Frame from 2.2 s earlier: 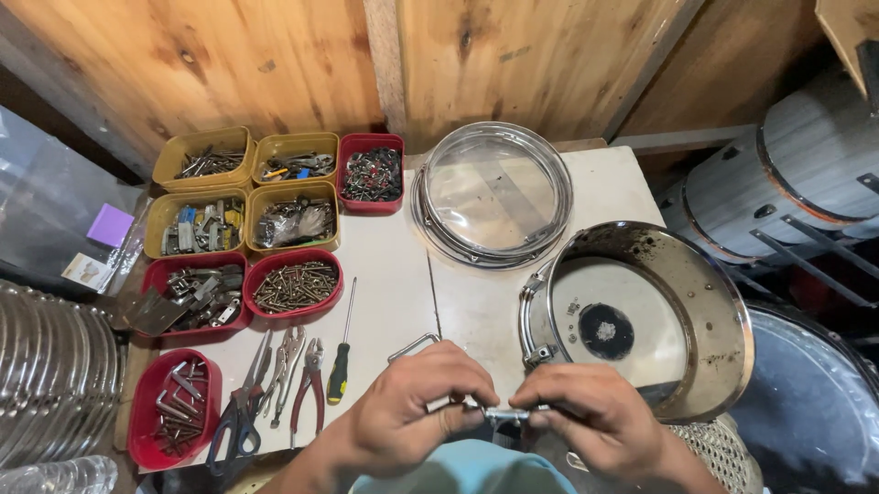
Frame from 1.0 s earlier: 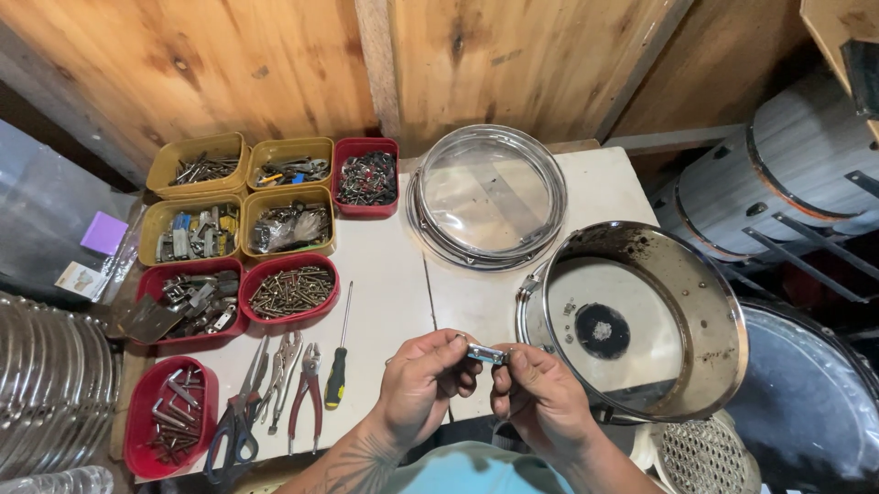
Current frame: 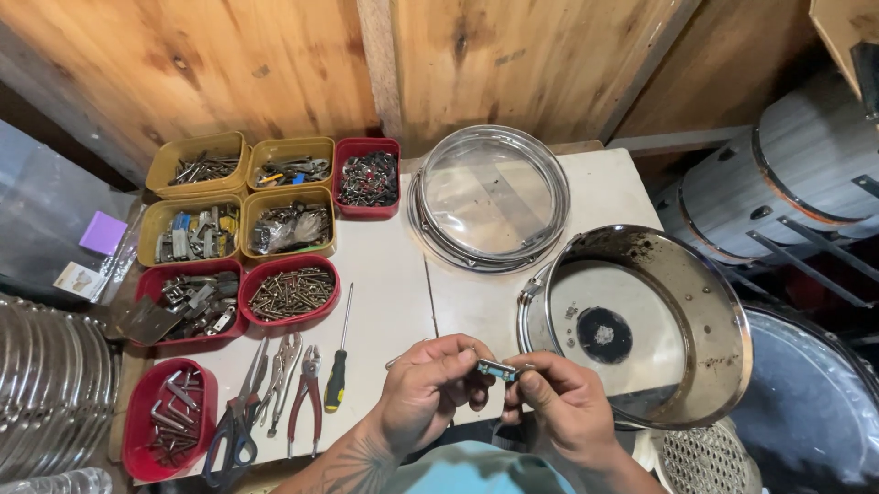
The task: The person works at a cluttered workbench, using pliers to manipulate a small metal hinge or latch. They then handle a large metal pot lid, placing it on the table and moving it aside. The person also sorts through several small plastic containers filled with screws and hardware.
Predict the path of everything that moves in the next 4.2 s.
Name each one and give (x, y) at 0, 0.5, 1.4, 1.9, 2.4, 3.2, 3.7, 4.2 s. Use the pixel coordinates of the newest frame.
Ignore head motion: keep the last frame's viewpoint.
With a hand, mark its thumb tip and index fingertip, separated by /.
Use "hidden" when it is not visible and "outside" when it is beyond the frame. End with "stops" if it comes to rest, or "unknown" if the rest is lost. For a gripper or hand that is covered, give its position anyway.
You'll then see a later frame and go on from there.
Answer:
small chrome drum lug: (497, 369) (494, 374) (490, 371) (484, 375) (487, 373) (488, 380) stops
right hand: (526, 376)/(508, 369) (523, 384)/(506, 372) (514, 384)/(500, 367) (497, 398)/(493, 372) (506, 387)/(503, 370) (504, 392)/(503, 379) stops

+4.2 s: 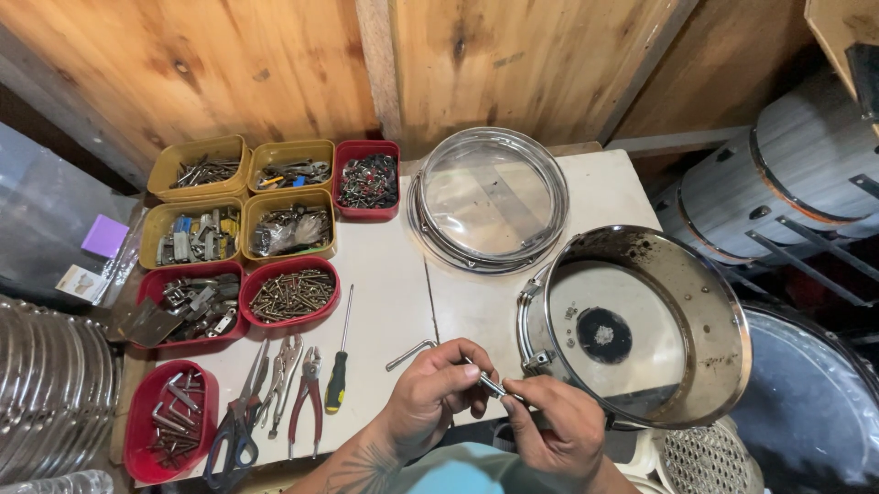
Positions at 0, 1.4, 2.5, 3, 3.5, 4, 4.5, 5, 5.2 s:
small chrome drum lug: (490, 386) (452, 349) (482, 338) (482, 338) (482, 338) (482, 337) (481, 338) (495, 342) (512, 362)
left hand: (477, 372)/(489, 372) (445, 352)/(448, 349) (450, 376)/(455, 374) (470, 375)/(465, 371) (471, 369)/(479, 367) (466, 347)/(473, 336) (450, 340)/(461, 338) (480, 341)/(483, 345) (493, 358)/(498, 356)
right hand: (504, 396)/(505, 382) (482, 390)/(480, 384) (476, 381)/(480, 383) (484, 378)/(487, 379) (484, 373)/(481, 366) (484, 382)/(483, 375) (513, 406)/(511, 397) (521, 407)/(519, 397) (522, 408)/(519, 397)

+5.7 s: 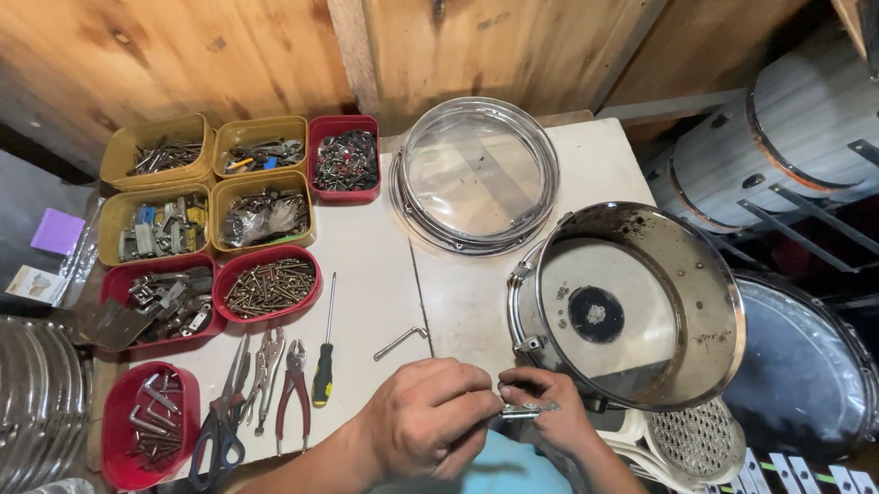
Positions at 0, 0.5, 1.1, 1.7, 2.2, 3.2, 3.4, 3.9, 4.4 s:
small chrome drum lug: (522, 412) (469, 338) stops
left hand: (488, 413)/(499, 405) (451, 339)/(459, 333) (444, 343)/(451, 341) (449, 381)/(449, 377) (315, 356)/(319, 357) (283, 331)/(282, 331) (295, 320)/(294, 315) (292, 349)/(290, 341) (408, 288)/(402, 278)
right hand: (502, 392)/(500, 379) (506, 393)/(505, 385) (518, 399)/(518, 394) (456, 378)/(454, 370) (429, 370)/(427, 368) (307, 285)/(296, 281) (300, 278)/(296, 275) (321, 306)/(313, 299) (423, 280)/(426, 264)

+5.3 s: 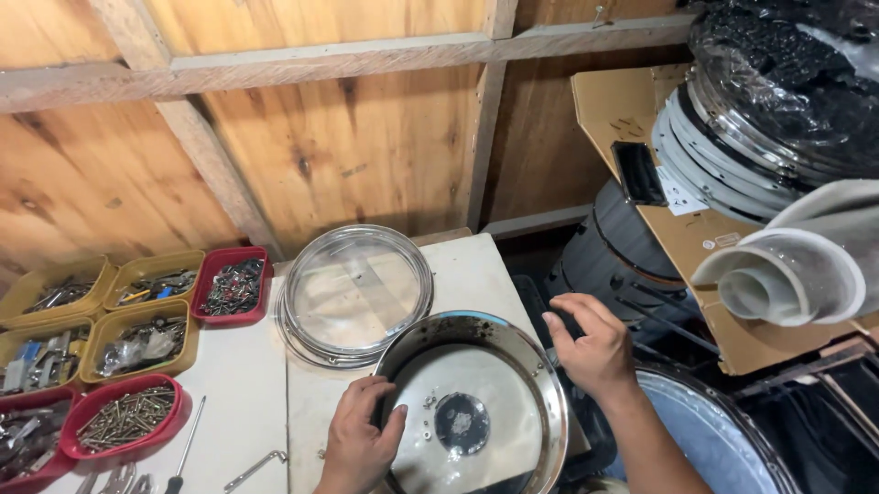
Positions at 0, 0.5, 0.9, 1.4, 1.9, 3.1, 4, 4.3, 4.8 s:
L-shaped metal socket wrench: (255, 468) (255, 468) (255, 468) (255, 468) (261, 464) (308, 446) stops
chrome snare drum shell: (470, 409) (470, 409) (470, 409) (470, 409) (470, 409) (470, 409) (470, 409) (470, 409) (488, 412)
black and yellow screwdriver: (180, 469) (180, 469) (180, 469) (180, 469) (180, 469) outside (158, 492) outside outside
left hand: (400, 408)/(393, 389) (382, 425)/(363, 399) (358, 446)/(335, 422) outside/(289, 477) outside/(245, 484) outside outside/(176, 493) outside/(232, 472) (311, 472)/(308, 458)
right hand: (550, 315)/(552, 304) (550, 336)/(549, 325) (520, 384)/(520, 373) (454, 401)/(454, 389) (401, 446)/(404, 433) (381, 449)/(386, 432) (411, 455)/(414, 435) (516, 455)/(541, 423) (526, 493)/(551, 481)

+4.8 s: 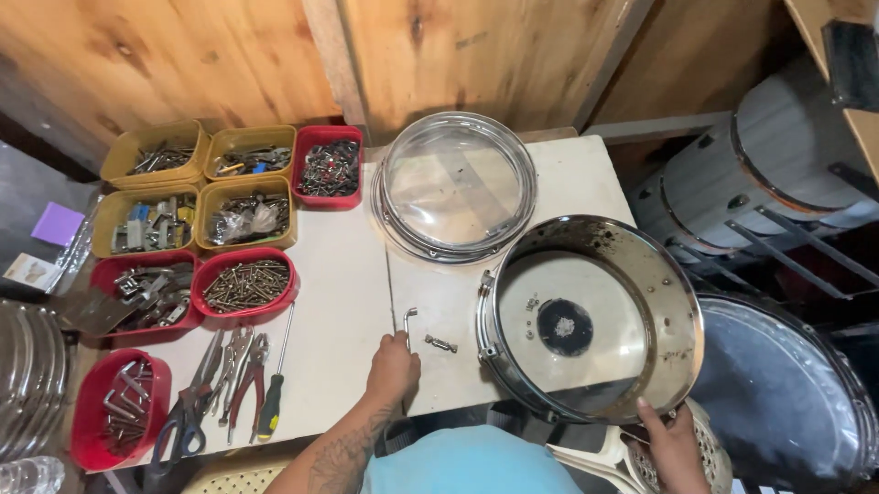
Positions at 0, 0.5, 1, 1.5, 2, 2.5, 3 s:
small chrome drum lug: (441, 343) (447, 344) (431, 325) (517, 340) (558, 313) (550, 303) (548, 294)
L-shaped metal socket wrench: (408, 327) (408, 327) (408, 327) (408, 327) (403, 327) (398, 328) (417, 309)
left hand: (412, 354)/(406, 341) (444, 332)/(429, 336) (439, 331)/(429, 325) (526, 336)/(514, 319) (437, 302)/(420, 295) (389, 348)/(390, 343) (421, 337)/(409, 323)
right hand: (643, 399)/(663, 391) (643, 402)/(660, 393) (660, 380)/(689, 352) (522, 358)/(516, 336) (557, 324)/(562, 308) (546, 312)/(550, 304) (544, 306)/(547, 297)

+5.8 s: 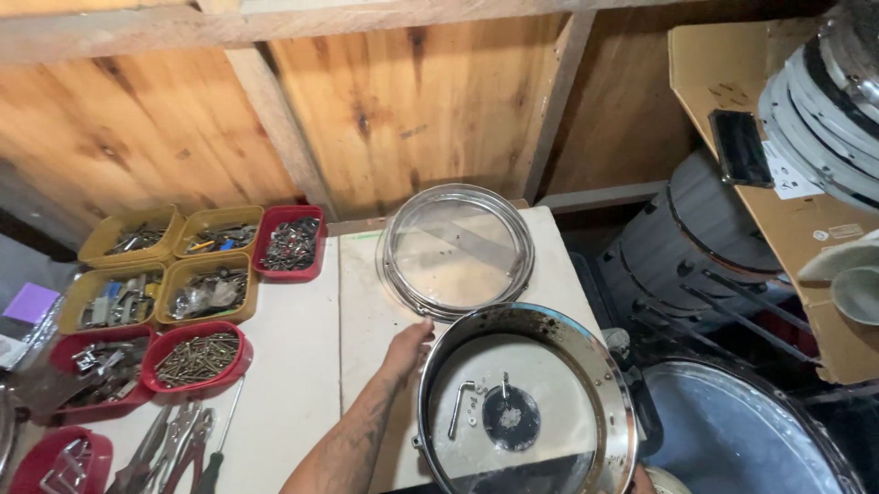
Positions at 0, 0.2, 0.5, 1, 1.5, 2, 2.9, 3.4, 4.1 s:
chrome snare drum shell: (526, 409) (505, 411) (461, 416) (372, 397) (339, 384) stops
stack of drum hoops and clear heads: (456, 251) (456, 251) (456, 251) (456, 251) (456, 251) (456, 248) (461, 244) (464, 245) (484, 240)
left hand: (430, 320)/(433, 327) (423, 372)/(411, 354) (355, 399)/(363, 359) (272, 398)/(263, 363) (254, 428)/(216, 397) (261, 437)/(228, 432) stops

